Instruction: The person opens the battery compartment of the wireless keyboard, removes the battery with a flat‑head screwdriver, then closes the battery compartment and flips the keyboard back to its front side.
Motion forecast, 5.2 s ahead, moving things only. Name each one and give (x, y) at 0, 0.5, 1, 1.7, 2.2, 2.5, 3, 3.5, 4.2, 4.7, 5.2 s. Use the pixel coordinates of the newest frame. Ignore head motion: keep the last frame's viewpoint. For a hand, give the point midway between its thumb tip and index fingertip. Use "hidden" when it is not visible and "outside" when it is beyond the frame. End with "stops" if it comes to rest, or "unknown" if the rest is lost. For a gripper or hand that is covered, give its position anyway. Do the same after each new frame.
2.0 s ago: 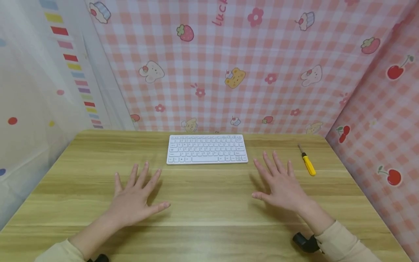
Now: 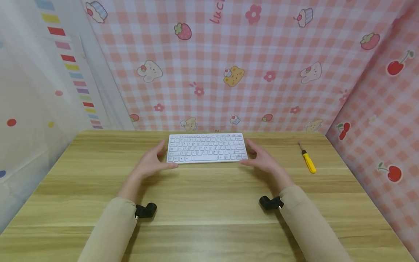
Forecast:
white wireless keyboard: (207, 148) (207, 148) (208, 151) (209, 160) (210, 170) (210, 177) (213, 183) stops
left hand: (172, 151) (176, 150) (176, 153) (171, 160) (170, 169) (170, 177) (173, 182) (173, 182) (174, 184) (174, 183) (187, 165)
right hand: (240, 149) (237, 146) (240, 149) (247, 156) (250, 168) (251, 175) (252, 180) stops

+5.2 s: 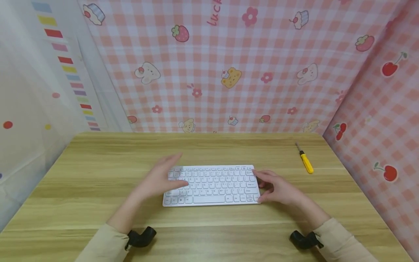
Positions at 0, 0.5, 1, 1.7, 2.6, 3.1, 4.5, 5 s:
white wireless keyboard: (211, 186) (211, 186) (212, 186) (212, 186) (214, 169) (224, 161) (237, 154) (238, 157)
left hand: (185, 166) (229, 173) (250, 182) (255, 187) (257, 156) (250, 134) (216, 121) (206, 136)
right hand: (252, 182) (251, 182) (258, 179) (271, 174) (276, 160) (264, 162) (253, 167) (265, 164)

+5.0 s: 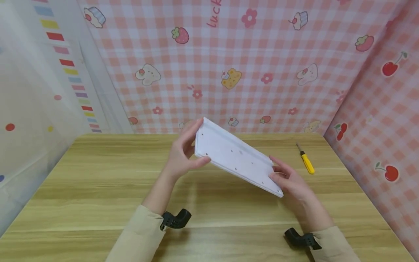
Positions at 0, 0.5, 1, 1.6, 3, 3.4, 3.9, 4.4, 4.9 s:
white wireless keyboard: (238, 158) (236, 167) (231, 173) (221, 180) (206, 188) stops
small white battery cover: hidden (265, 156) (259, 159) (251, 163) (234, 170) stops
left hand: (206, 137) (197, 155) (191, 164) (181, 171) (167, 182) stops
right hand: (265, 164) (269, 163) (266, 166) (259, 171) (243, 175) stops

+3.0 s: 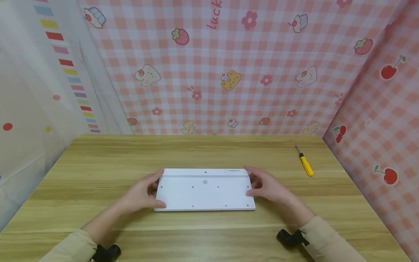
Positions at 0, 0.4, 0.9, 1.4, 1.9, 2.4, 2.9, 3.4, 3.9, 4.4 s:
left hand: (166, 184) (166, 184) (166, 184) (167, 185) (167, 185) (167, 186) (168, 186) (175, 173) (199, 168) (206, 171)
right hand: (242, 177) (242, 177) (243, 177) (243, 178) (243, 178) (244, 179) (243, 179) (243, 176) (236, 172) (234, 173)

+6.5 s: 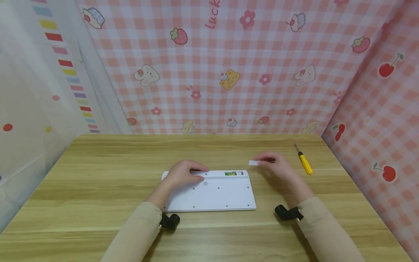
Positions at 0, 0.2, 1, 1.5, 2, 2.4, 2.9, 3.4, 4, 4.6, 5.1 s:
yellow-handled screwdriver: (303, 159) (303, 159) (303, 159) (303, 159) (303, 159) (303, 159) (303, 159) (303, 158) (289, 154) (270, 157) (263, 160)
right hand: (253, 160) (258, 160) (260, 161) (262, 160) (285, 154) (297, 154) (299, 158) (302, 161) (291, 155) (274, 155) (266, 155)

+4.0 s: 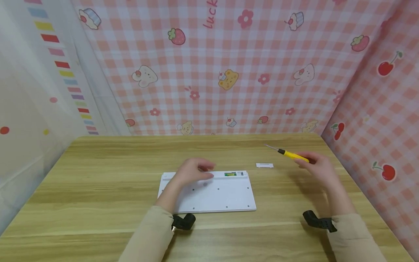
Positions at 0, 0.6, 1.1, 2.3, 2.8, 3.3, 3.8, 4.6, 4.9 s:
yellow-handled screwdriver: (289, 154) (269, 157) (262, 160) (248, 160) (244, 161) (252, 161) (256, 163) stops
right hand: (291, 155) (274, 155) (265, 155) (246, 153) (240, 156) (251, 154) (258, 156) stops

